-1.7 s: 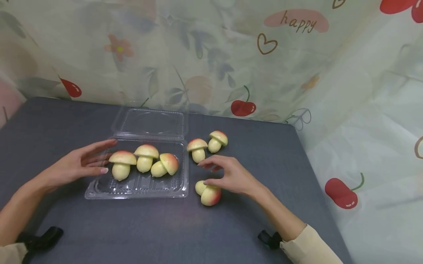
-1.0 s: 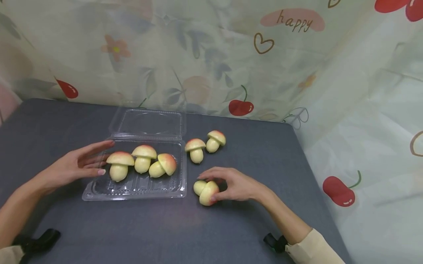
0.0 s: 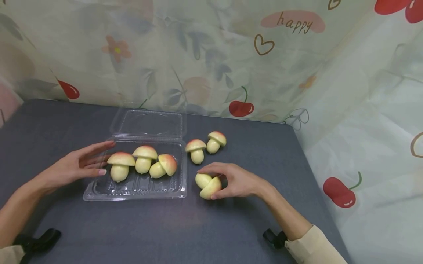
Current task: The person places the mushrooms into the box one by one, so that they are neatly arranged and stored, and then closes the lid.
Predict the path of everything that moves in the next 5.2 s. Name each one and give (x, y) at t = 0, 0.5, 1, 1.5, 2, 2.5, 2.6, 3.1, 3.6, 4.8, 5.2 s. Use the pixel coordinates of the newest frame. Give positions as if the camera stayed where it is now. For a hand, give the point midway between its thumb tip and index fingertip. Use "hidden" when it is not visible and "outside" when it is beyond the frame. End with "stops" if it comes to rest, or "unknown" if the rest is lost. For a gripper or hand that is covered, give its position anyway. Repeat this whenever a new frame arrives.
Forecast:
toy mushroom with red-tinged cap: (208, 186) (202, 177) (185, 169) (162, 170) (147, 173) (135, 174) (134, 174) (129, 178) (125, 179) (130, 176) (130, 176)
right hand: (204, 184) (199, 174) (182, 168) (160, 169) (144, 170) (134, 171) (133, 171) (129, 175) (126, 176) (152, 155) (170, 148)

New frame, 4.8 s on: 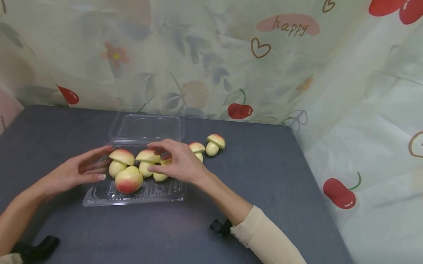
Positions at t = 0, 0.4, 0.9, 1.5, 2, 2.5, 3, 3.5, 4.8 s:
toy mushroom with red-tinged cap: (197, 151) (197, 151) (197, 151) (195, 153) (195, 154) (193, 154) (194, 154) (199, 147) (186, 153)
right hand: (151, 158) (169, 151) (186, 149) (195, 152) (196, 153) (194, 155) (195, 154) (199, 147) (189, 153)

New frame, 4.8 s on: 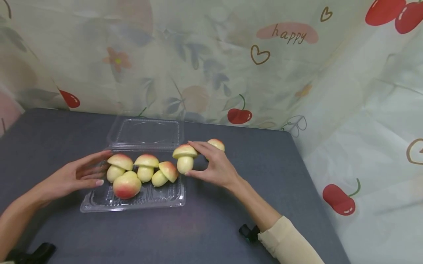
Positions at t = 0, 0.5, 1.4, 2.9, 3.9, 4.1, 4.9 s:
toy mushroom with red-tinged cap: (185, 158) (171, 167) (154, 180) (147, 189) stops
right hand: (188, 157) (175, 165) (156, 181) (155, 183) (183, 164) (189, 160) (206, 148)

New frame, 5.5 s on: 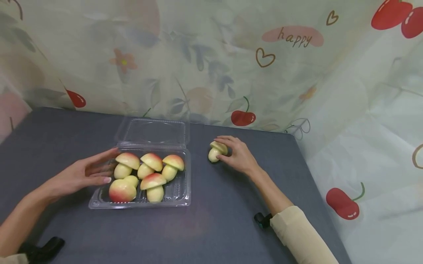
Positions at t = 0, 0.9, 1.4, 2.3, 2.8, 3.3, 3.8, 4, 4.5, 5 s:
toy mushroom with red-tinged cap: (217, 151) (216, 150) (216, 150) (211, 155) (203, 159) (193, 165) (182, 174) (179, 177) (173, 186) (172, 187)
right hand: (215, 148) (219, 148) (219, 148) (215, 152) (209, 156) (200, 162) (189, 169) (185, 172) (177, 180) (177, 183)

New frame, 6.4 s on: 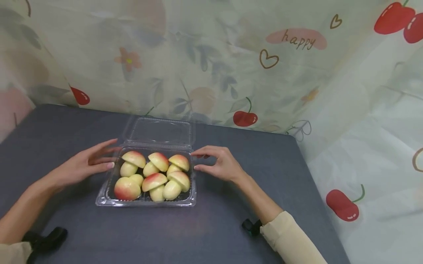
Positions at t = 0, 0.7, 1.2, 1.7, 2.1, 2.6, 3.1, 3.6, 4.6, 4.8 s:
clear plastic box's hinged lid: (160, 131) (160, 131) (160, 131) (160, 131) (160, 127) (160, 118) (158, 116) (156, 114) (153, 123) (153, 127)
left hand: (120, 151) (119, 132) (123, 128) (131, 126) (130, 125) (128, 120) (123, 116) (117, 106) (104, 113) (103, 119)
right hand: (195, 161) (197, 139) (200, 129) (198, 127) (198, 125) (198, 119) (198, 114) (200, 107) (202, 119) (203, 125)

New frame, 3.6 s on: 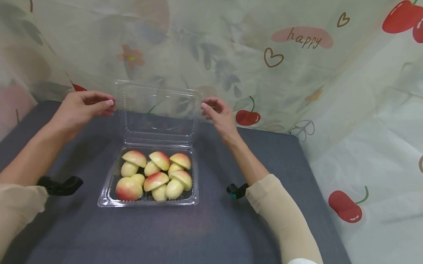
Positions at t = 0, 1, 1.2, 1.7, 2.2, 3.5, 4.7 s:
clear plastic box's hinged lid: (159, 112) (157, 122) (156, 126) (154, 136) (152, 148) (153, 172) (152, 171)
left hand: (119, 104) (107, 111) (105, 116) (103, 134) (109, 145) (118, 180) (110, 191)
right hand: (202, 105) (205, 118) (207, 124) (207, 138) (205, 147) (194, 182) (194, 199)

